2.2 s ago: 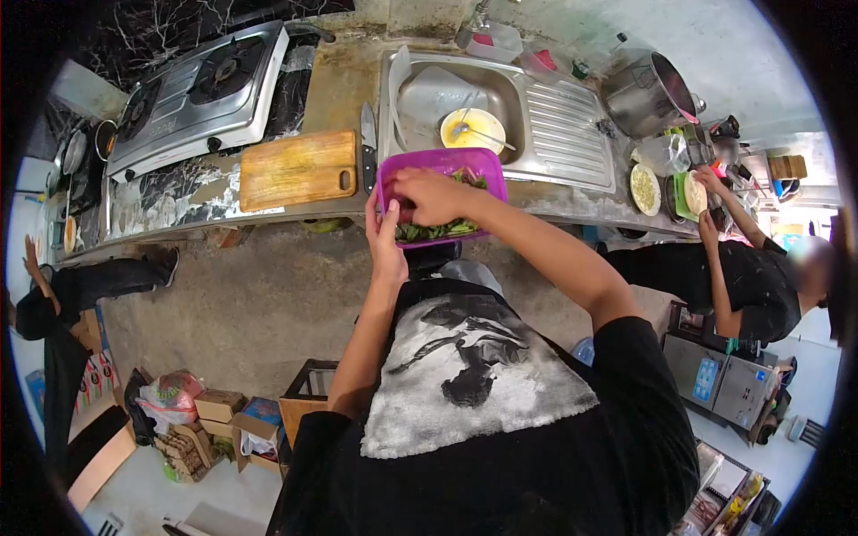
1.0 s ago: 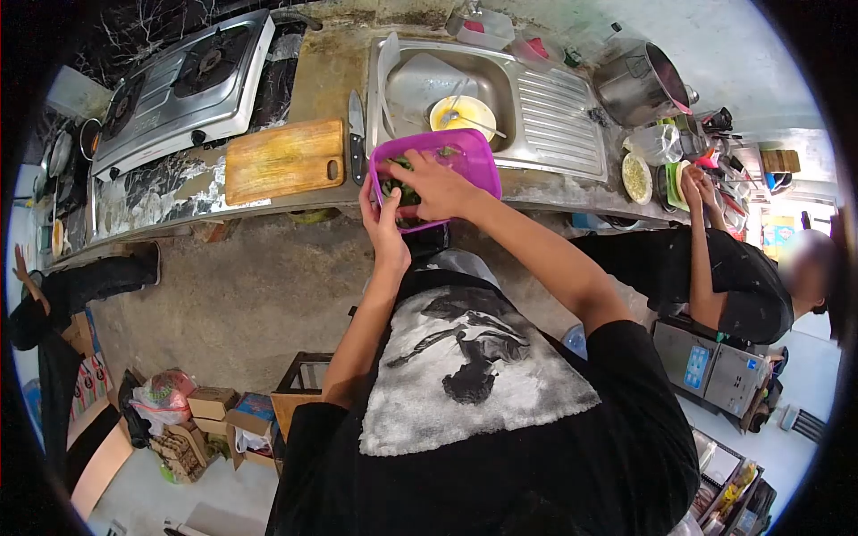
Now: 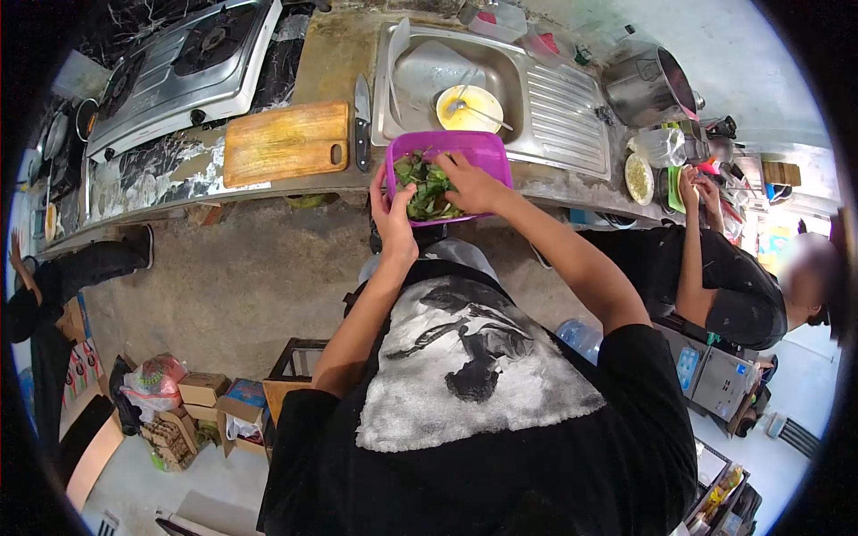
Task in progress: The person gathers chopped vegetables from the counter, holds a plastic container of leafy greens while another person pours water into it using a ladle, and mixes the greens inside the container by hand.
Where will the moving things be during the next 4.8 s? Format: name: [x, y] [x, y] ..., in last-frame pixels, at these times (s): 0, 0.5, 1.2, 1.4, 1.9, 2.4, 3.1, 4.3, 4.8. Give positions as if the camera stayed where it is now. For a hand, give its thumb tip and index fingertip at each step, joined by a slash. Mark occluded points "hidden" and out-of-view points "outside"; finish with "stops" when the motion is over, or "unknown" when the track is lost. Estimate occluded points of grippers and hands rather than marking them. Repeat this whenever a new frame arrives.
purple plastic container: [448, 177] [459, 174] [458, 182] [450, 178] [462, 185] [462, 188] [455, 189] [447, 196] [450, 198]
chopped leafy greens: [428, 186] [423, 182] [437, 194] [429, 190] [456, 197] [453, 195] [444, 206] [416, 212] [433, 217]
left hand: [410, 186]/[388, 165] [420, 187]/[400, 162] [411, 201]/[397, 167] [408, 198]/[392, 165] [419, 206]/[400, 162] [417, 206]/[400, 167] [412, 206]/[397, 175] [400, 213]/[391, 188] [401, 217]/[389, 185]
right hand: [450, 196]/[435, 160] [435, 195]/[417, 155] [445, 201]/[427, 187] [442, 197]/[427, 168] [443, 210]/[418, 197] [439, 211]/[411, 187] [444, 212]/[426, 191] [434, 221]/[423, 199] [426, 227]/[391, 205]

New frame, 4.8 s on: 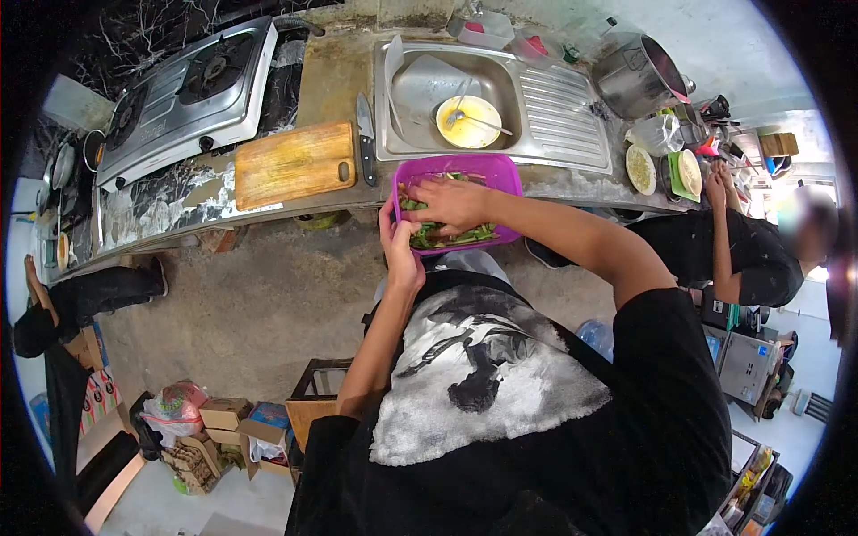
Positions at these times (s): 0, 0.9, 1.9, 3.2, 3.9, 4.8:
purple plastic container: [457, 202] [449, 193] [442, 190] [447, 196] [445, 192] [465, 207]
chopped leafy greens: [442, 222] [439, 210] [437, 209] [412, 210] [425, 204] [465, 225]
right hand: [437, 233]/[402, 214] [442, 201]/[413, 174] [443, 204]/[424, 187] [411, 231]/[405, 209] [416, 226]/[395, 191] [438, 227]/[427, 211]

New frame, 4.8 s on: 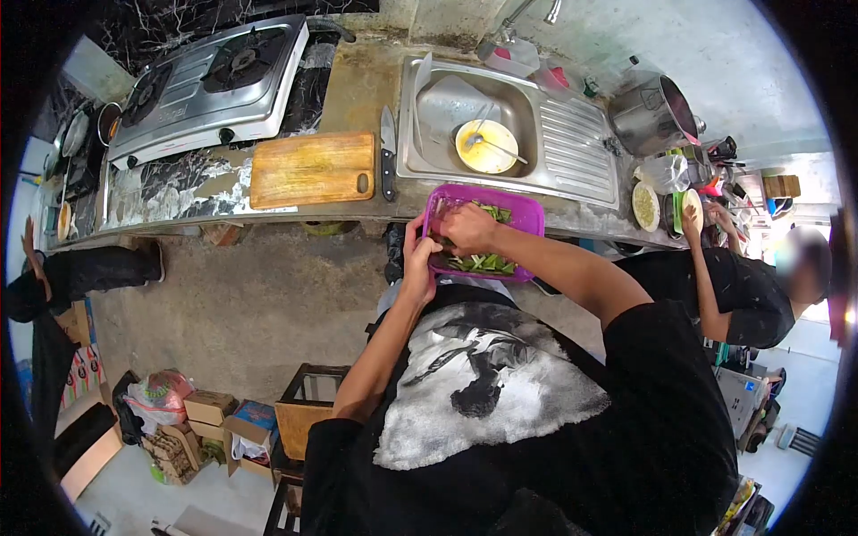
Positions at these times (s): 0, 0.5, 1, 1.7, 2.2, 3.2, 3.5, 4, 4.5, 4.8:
purple plastic container: [483, 233] [485, 222] [492, 230] [453, 199] [450, 201] [446, 193] [436, 191] [435, 189] [434, 195] [434, 196]
chopped leafy greens: [479, 249] [474, 230] [485, 249] [440, 217] [441, 216] [415, 203] [418, 205] [424, 202] [422, 208] [423, 210]
left hand: [436, 244]/[429, 212] [440, 235]/[428, 203] [445, 238]/[441, 206] [412, 223]/[395, 195] [409, 223]/[390, 193] [406, 221]/[385, 192] [399, 217]/[380, 194] [396, 216]/[384, 196] [394, 222]/[384, 202] [395, 223]/[383, 203]
right hand: [452, 249]/[443, 232] [459, 253]/[437, 236] [459, 247]/[447, 236] [446, 221]/[437, 191] [450, 201]/[453, 182] [435, 215]/[416, 185] [439, 214]/[411, 180] [453, 170]/[430, 156] [443, 187]/[421, 164] [446, 189]/[423, 161]

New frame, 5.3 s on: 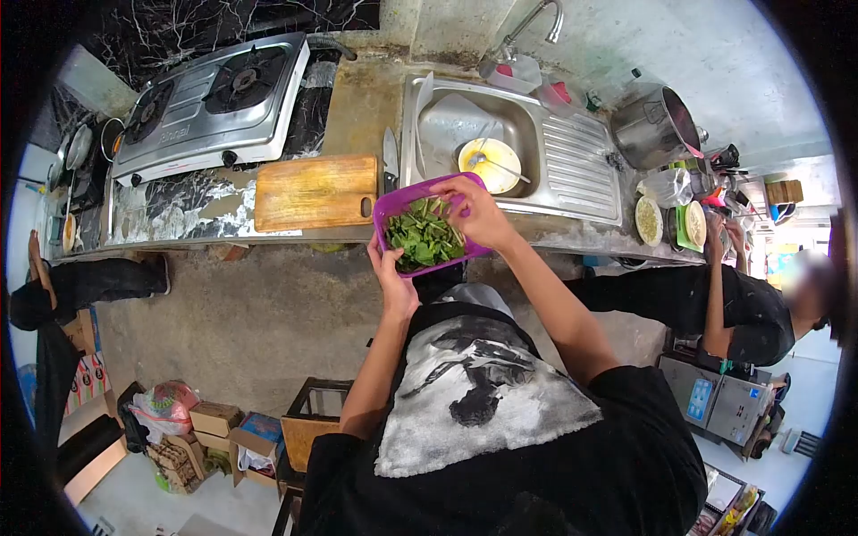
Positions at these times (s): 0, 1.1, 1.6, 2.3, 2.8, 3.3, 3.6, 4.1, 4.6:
purple plastic container: [433, 224] [473, 196] [477, 189] [477, 194] [489, 184] [489, 180] [491, 172] [498, 165] [495, 162]
chopped leafy greens: [424, 234] [462, 206] [473, 199] [455, 216] [459, 206] [454, 201] [452, 192] [461, 181] [460, 176]
left hand: [398, 250]/[385, 229] [451, 227]/[427, 210] [469, 219]/[437, 210] [471, 215]/[434, 214] [484, 194]/[444, 193] [484, 184]/[444, 181] [485, 173]/[446, 166] [492, 163]/[457, 152] [489, 160]/[454, 149]
right hand: [453, 219]/[434, 191] [475, 188]/[483, 170] [488, 189]/[485, 177] [464, 204]/[453, 188] [471, 200]/[456, 187] [467, 196]/[453, 183] [464, 188]/[450, 176] [472, 178]/[459, 170] [472, 174]/[458, 167]

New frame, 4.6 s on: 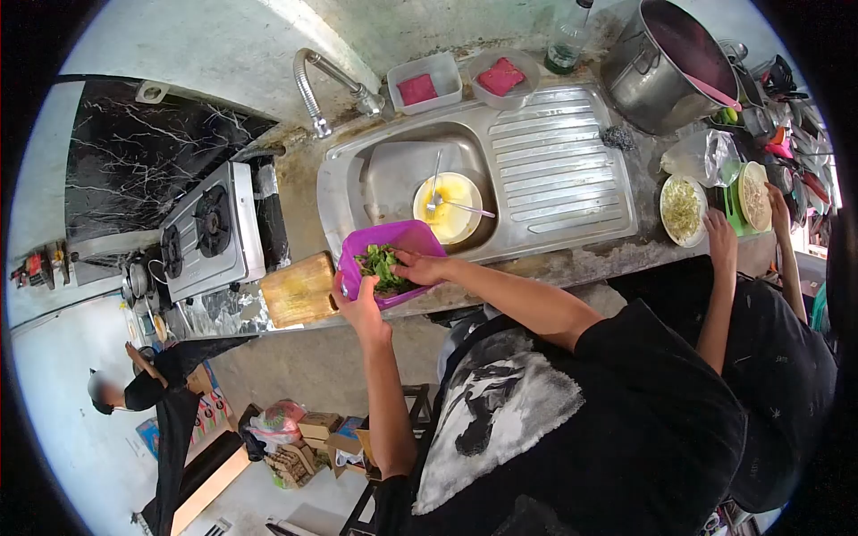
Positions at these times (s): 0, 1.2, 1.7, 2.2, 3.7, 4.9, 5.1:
purple plastic container: [391, 261] [388, 261] [386, 250] [381, 238] [379, 232] [372, 219] [378, 219]
chopped leafy greens: [383, 268] [383, 263] [380, 253] [375, 243] [377, 228] hidden hidden
left hand: [371, 277]/[344, 269] [371, 268]/[343, 258] [374, 257]/[341, 244] [371, 244]/[336, 229] [373, 220]/[341, 207] [378, 213]/[338, 192] [387, 214]/[347, 195]
right hand: [387, 269]/[389, 248] [383, 268]/[386, 248] [381, 261]/[381, 237] [374, 252]/[375, 229] [374, 244]/[374, 233] [366, 231]/[364, 216] [374, 232]/[370, 220]

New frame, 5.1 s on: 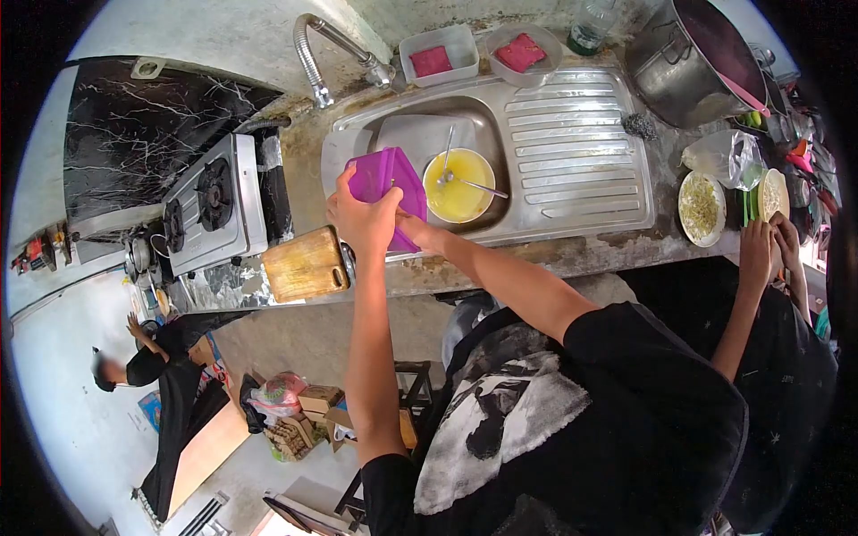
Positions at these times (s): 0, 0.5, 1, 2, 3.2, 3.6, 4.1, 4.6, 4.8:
purple plastic container: [385, 196] [395, 193] [392, 193] [386, 225] [368, 273] [339, 317] [337, 343] [349, 355] [356, 364]
chopped leafy greens: hidden hidden hidden [386, 219] [373, 284] [351, 313] [342, 349] [336, 357] [356, 361]
left hand: [394, 191]/[352, 169] [409, 191]/[367, 163] [402, 190]/[360, 163] [359, 260]/[339, 242] [352, 313]/[335, 289] [327, 338]/[312, 314] [322, 362]/[308, 342] [329, 369]/[314, 346] [335, 374]/[322, 351]
right hand: [380, 209]/[377, 195] [390, 209]/[383, 201] [385, 209]/[379, 198] [400, 234]/[397, 203] [380, 251]/[348, 256] [331, 301]/[313, 290] [350, 333]/[345, 317] [349, 368]/[334, 347] [356, 357]/[343, 340]

